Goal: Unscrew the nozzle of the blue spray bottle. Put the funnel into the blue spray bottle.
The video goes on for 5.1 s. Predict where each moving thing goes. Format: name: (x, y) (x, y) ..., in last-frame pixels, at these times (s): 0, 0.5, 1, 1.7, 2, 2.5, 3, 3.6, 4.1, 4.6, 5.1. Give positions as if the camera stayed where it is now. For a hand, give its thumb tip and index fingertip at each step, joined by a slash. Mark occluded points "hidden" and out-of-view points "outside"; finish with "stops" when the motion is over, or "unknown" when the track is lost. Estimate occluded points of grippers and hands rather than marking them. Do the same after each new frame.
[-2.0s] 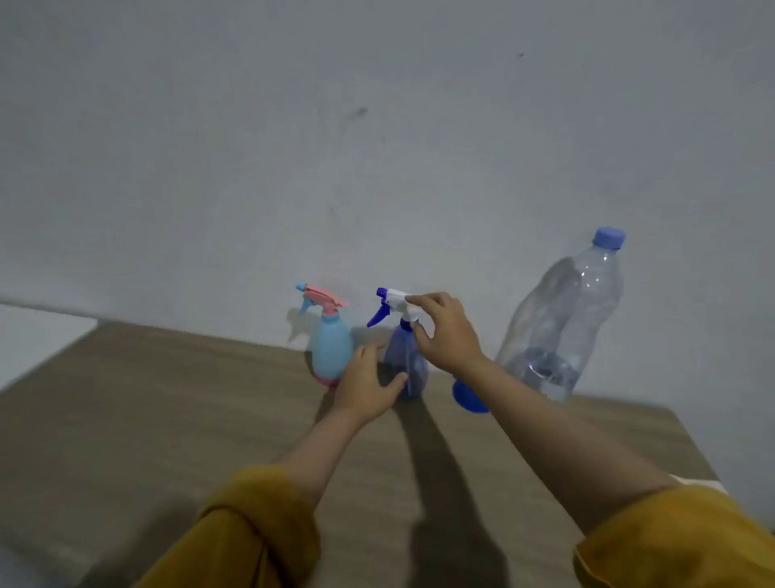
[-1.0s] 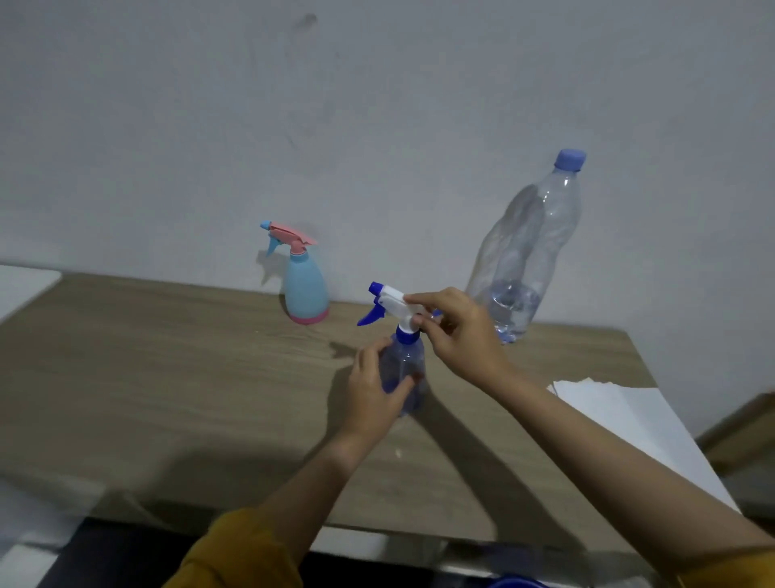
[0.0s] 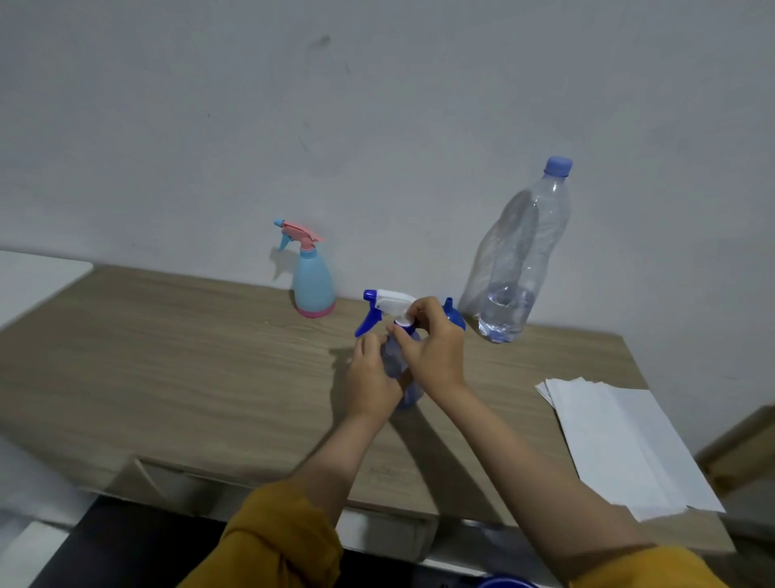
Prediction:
translucent blue spray bottle body: (400, 366) (399, 372) (400, 371) (398, 372) (399, 372) (402, 372) (402, 367) (401, 361) (403, 360) (401, 356) (397, 348)
white and blue spray nozzle: (391, 306) (400, 314) (403, 312) (401, 313) (405, 310) (399, 314) (405, 303) (487, 174) (468, 350) (466, 372) (466, 372)
left hand: (406, 368)/(389, 348) (413, 368)/(388, 341) (401, 371)/(389, 336) (401, 365)/(387, 333) (398, 371)/(388, 335) (400, 367)/(389, 332) (396, 367)/(387, 334) (399, 366)/(386, 331) stops
right hand: (395, 326)/(410, 321) (392, 335)/(413, 320) (393, 335)/(412, 298) (396, 338)/(397, 294) (398, 340)/(397, 293) (395, 334)/(394, 295) (404, 327)/(400, 287) (476, 202)/(500, 162) (476, 366)/(479, 349) (459, 342)/(469, 321) (449, 337)/(427, 307)

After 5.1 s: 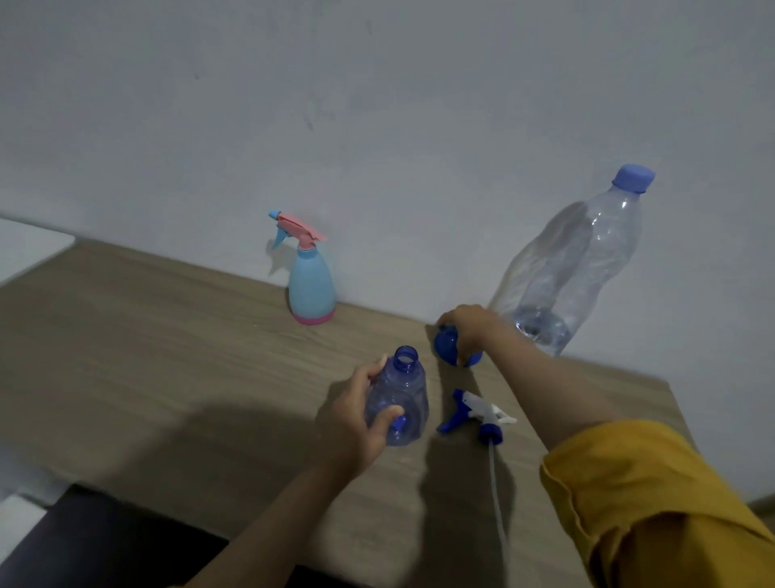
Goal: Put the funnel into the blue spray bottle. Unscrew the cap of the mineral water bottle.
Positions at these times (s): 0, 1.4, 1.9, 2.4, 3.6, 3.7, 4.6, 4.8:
blue plastic funnel: (455, 347) (410, 348) (415, 342) stops
clear mineral water bottle: (578, 269) (578, 269) (578, 269) (578, 269) (655, 345) (665, 382) (664, 484) (661, 481)
light blue bottle cap: (633, 178) (633, 178) (633, 178) (633, 178) (722, 182) (735, 207) (741, 296) (738, 301)
left hand: (401, 405)/(389, 361) (396, 409)/(390, 368) (404, 409)/(369, 355) (511, 412)/(489, 380) (687, 293)/(652, 221) (700, 325)/(657, 248) (755, 404)/(665, 338) (747, 406)/(664, 341)
right hand: (463, 365)/(440, 325) (403, 381)/(443, 334) (417, 395)/(453, 315) (552, 318)/(582, 268) (712, 187)/(724, 158) (725, 214)/(737, 182) (706, 311)/(743, 304) (728, 321)/(755, 293)

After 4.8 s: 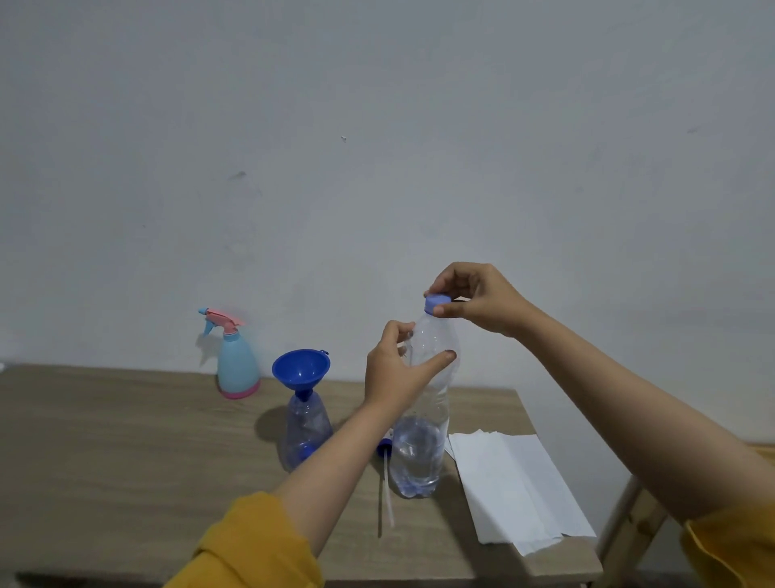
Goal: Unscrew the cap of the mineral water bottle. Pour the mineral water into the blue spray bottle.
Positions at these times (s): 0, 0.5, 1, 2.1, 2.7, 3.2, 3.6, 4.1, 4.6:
clear mineral water bottle: (424, 400) (425, 399) (425, 399) (426, 394) (414, 387) (369, 414) (379, 467) (379, 474) (391, 458)
light blue bottle cap: (437, 303) (435, 299) (437, 301) (434, 512) stops
left hand: (453, 351)/(419, 331) (450, 353)/(417, 335) (448, 353)/(416, 334) (447, 357)/(415, 332) (349, 371)/(299, 327) (315, 379)/(278, 344) (314, 383)/(292, 347) stops
right hand: (434, 313)/(436, 297) (418, 311)/(428, 302) (446, 311)/(420, 302) (423, 511)/(439, 500) (384, 376)/(443, 320) (336, 389)/(334, 305) (335, 433)/(327, 351) (334, 435)/(323, 358) (336, 424)/(322, 352)

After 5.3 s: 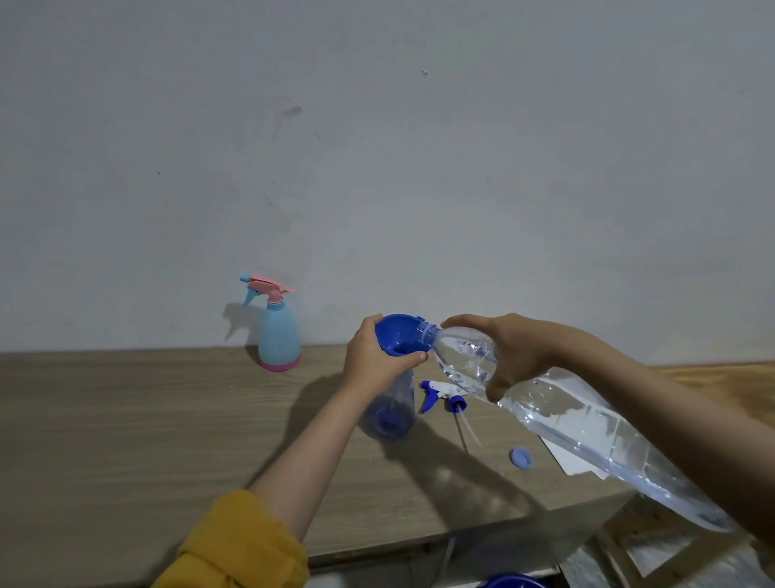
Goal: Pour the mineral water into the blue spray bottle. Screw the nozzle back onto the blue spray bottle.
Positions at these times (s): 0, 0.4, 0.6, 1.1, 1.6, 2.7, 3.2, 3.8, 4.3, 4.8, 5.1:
translucent blue spray bottle body: (390, 402) (390, 402) (390, 402) (390, 402) (390, 402) (386, 401) (363, 406) stops
white and blue spray nozzle: (443, 392) (443, 392) (443, 392) (443, 392) (443, 392) (443, 392) (443, 392) (443, 392) (443, 392) (425, 388) (426, 381)
blue plastic funnel: (401, 335) (401, 335) (401, 335) (402, 337) (402, 336) (394, 327) (426, 403) (415, 450) stops
clear mineral water bottle: (564, 418) (568, 424) (552, 424) (524, 336) stops
left hand: (426, 353)/(384, 313) (427, 353)/(385, 314) (427, 354)/(384, 315) (426, 353)/(383, 316) (426, 354)/(385, 316) (400, 386)/(382, 371) (377, 397)/(355, 375) stops
right hand: (483, 392)/(440, 321) (487, 395)/(445, 322) (476, 388)/(447, 302) (494, 317)/(541, 236) (496, 326)/(558, 277) (389, 354)/(369, 297) (412, 425)/(440, 392) (400, 462)/(431, 434) (436, 379)/(445, 363) (421, 393)/(424, 392) (419, 385)/(421, 381)

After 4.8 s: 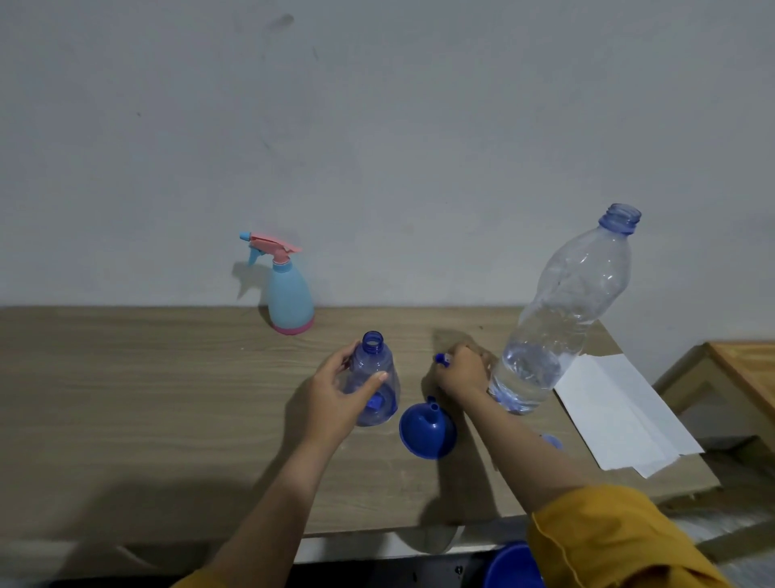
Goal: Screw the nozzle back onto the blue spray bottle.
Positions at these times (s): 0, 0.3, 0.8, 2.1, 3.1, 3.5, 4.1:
white and blue spray nozzle: (446, 359) (447, 353) (451, 208) (356, 317) (367, 313) (370, 310) (385, 316)
right hand: (440, 367)/(443, 366) (437, 359)/(440, 353) (418, 202)/(445, 183) (340, 326)/(349, 297) (352, 342)/(372, 324) (370, 346)/(369, 323) (369, 354)/(376, 332)

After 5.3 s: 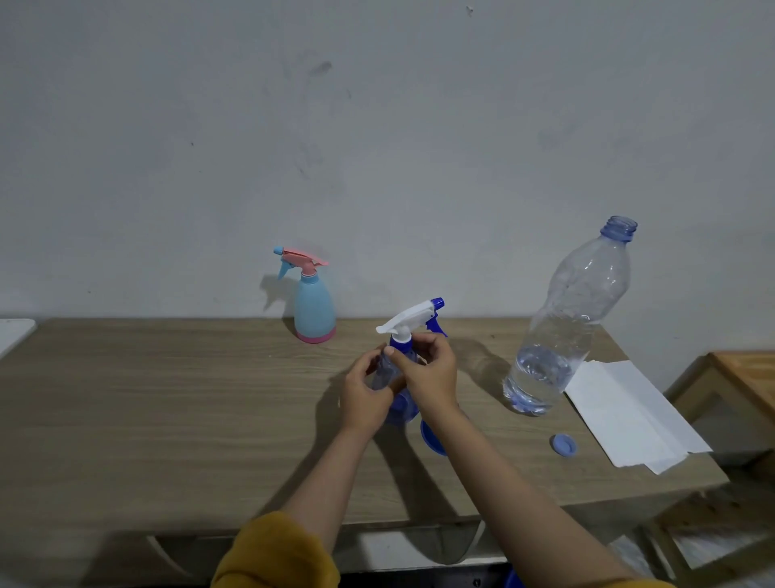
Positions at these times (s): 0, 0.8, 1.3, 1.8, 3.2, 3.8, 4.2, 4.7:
translucent blue spray bottle body: (396, 387) (395, 386) (394, 385) (392, 384) outside outside (384, 515) (378, 395)
white and blue spray nozzle: (412, 319) (412, 319) (411, 318) (412, 319) (263, 463) (347, 463) (367, 384) (370, 300)
left hand: (402, 378)/(391, 352) (408, 376)/(392, 354) (405, 376)/(392, 351) (402, 378)/(391, 354) (191, 539)/(161, 533) (223, 536)/(181, 519) (340, 473)/(305, 426) (399, 399)/(371, 366)
right hand: (389, 350)/(406, 336) (394, 352)/(403, 334) (388, 350)/(405, 337) (392, 350)/(405, 334) (264, 495)/(241, 485) (346, 496)/(326, 473) (346, 386)/(355, 380) (387, 295)/(382, 292)

